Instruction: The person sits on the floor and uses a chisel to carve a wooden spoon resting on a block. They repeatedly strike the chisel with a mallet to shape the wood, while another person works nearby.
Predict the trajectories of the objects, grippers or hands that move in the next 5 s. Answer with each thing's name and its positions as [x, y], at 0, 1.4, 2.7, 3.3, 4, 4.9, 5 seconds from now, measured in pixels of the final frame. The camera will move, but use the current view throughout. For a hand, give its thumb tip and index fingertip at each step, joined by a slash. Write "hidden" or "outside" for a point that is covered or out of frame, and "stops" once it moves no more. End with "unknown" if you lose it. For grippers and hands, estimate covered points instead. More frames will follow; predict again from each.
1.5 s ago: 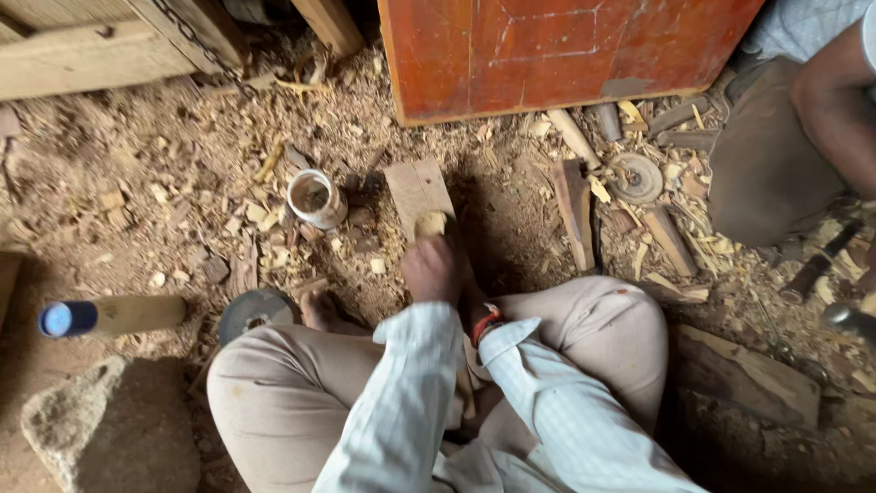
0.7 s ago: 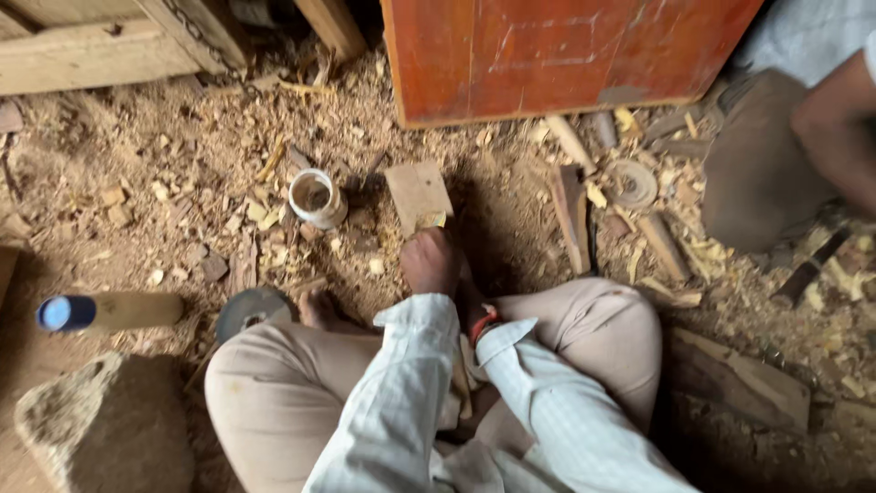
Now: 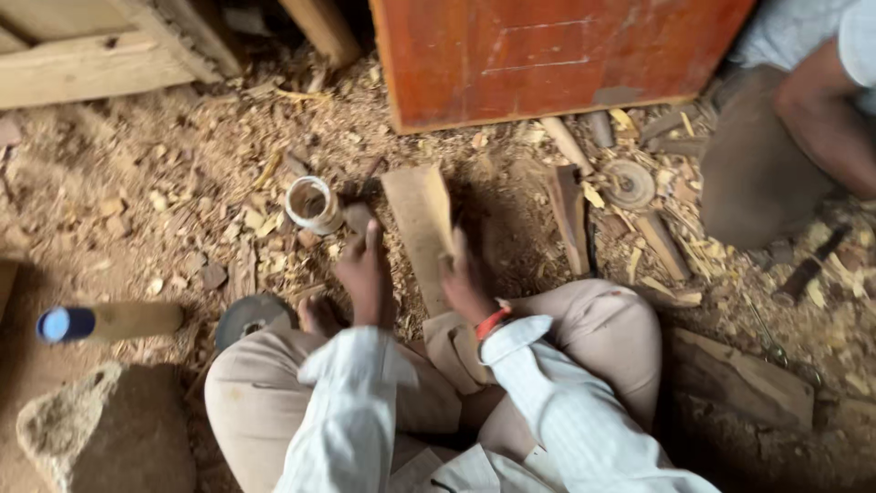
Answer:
wooden spoon: [443, 233] [441, 243] [463, 268] stops
small piece of sandpaper: [357, 218] [442, 255] [469, 240] [462, 237] hidden [436, 239] [440, 248]
left hand: [379, 231]/[390, 250] [437, 276]/[431, 264] [470, 276]/[473, 291] [473, 282]/[470, 280] [479, 282]/[473, 278] stops
right hand: [442, 259]/[456, 228] [443, 262]/[441, 252] [461, 236]/[478, 232] [466, 228]/[472, 213] [458, 259]/[448, 249] [451, 243]/[439, 245] [451, 248]/[439, 248]

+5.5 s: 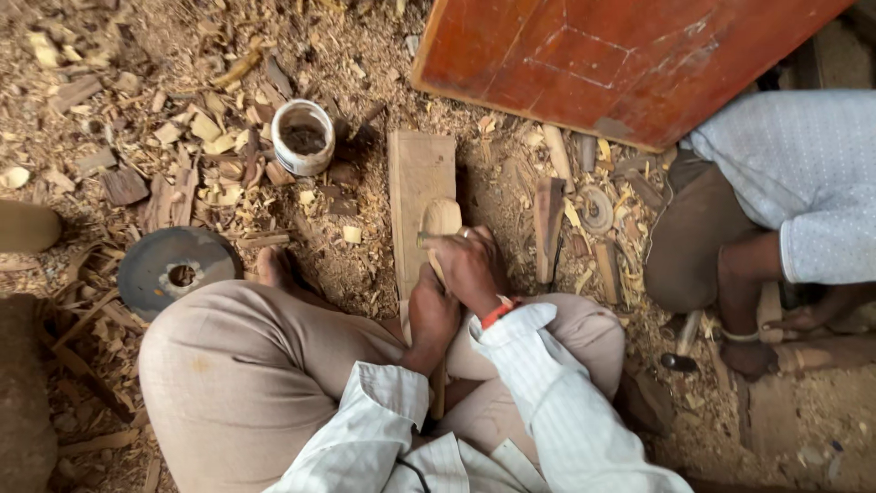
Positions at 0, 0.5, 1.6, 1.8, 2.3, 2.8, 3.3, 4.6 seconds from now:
wooden spoon: [434, 256] [427, 254] hidden hidden hidden [421, 246] [415, 248] [416, 252]
right hand: [433, 236]/[420, 234] [439, 234]/[427, 229] [465, 290]/[458, 278] [472, 302]/[466, 289] [435, 276]/[428, 259] [433, 247]/[419, 238] [436, 240]/[420, 233] [427, 242]/[412, 234]

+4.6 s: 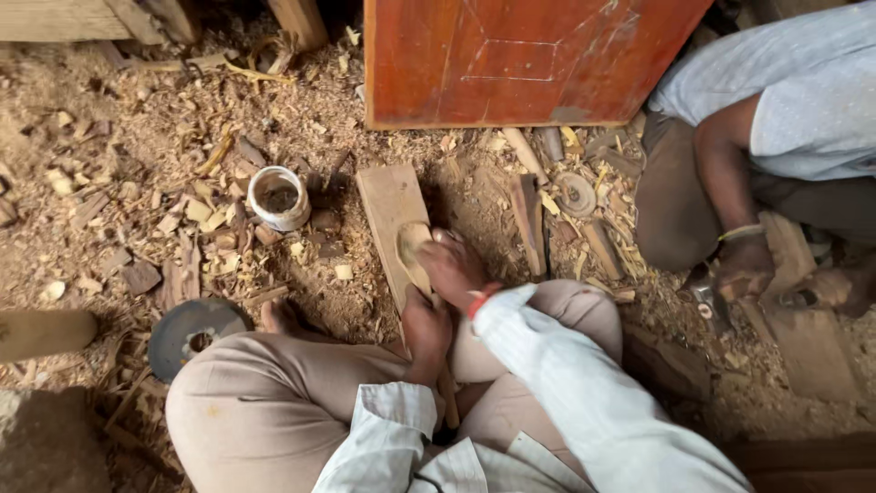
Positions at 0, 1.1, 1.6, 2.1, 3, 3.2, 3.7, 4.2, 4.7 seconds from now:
wooden spoon: [418, 271] [410, 267] [410, 271] [415, 269] [406, 262] [403, 256] [395, 248] [398, 262] [405, 267]
right hand: [425, 259]/[409, 255] [420, 245]/[404, 238] [418, 248]/[416, 250] [444, 225]/[439, 222] [417, 249]/[409, 237] [406, 238]/[396, 229] [412, 241]/[402, 227] [412, 253]/[401, 241] [414, 273]/[402, 256]

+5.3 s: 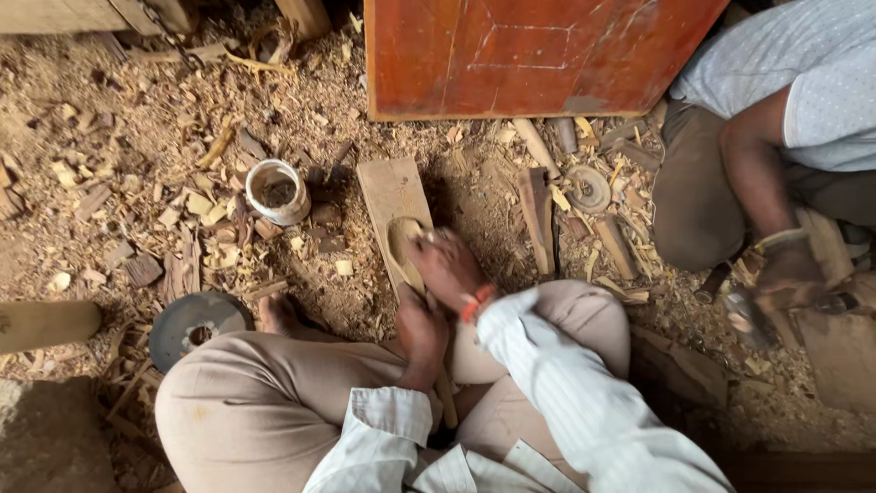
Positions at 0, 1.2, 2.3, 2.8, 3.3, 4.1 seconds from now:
wooden spoon: [411, 267] [405, 276] [407, 269] [407, 269] [400, 265] [379, 272]
left hand: [432, 292]/[423, 297] [432, 295]/[418, 298] [437, 299]/[415, 293] [431, 294]/[416, 293] [430, 290]/[414, 288] [403, 285]/[385, 277]
right hand: [420, 255]/[412, 242] [398, 252]/[394, 253] [404, 264]/[399, 259] [417, 266]/[407, 254] [408, 255]/[401, 244] [446, 209]/[438, 194]

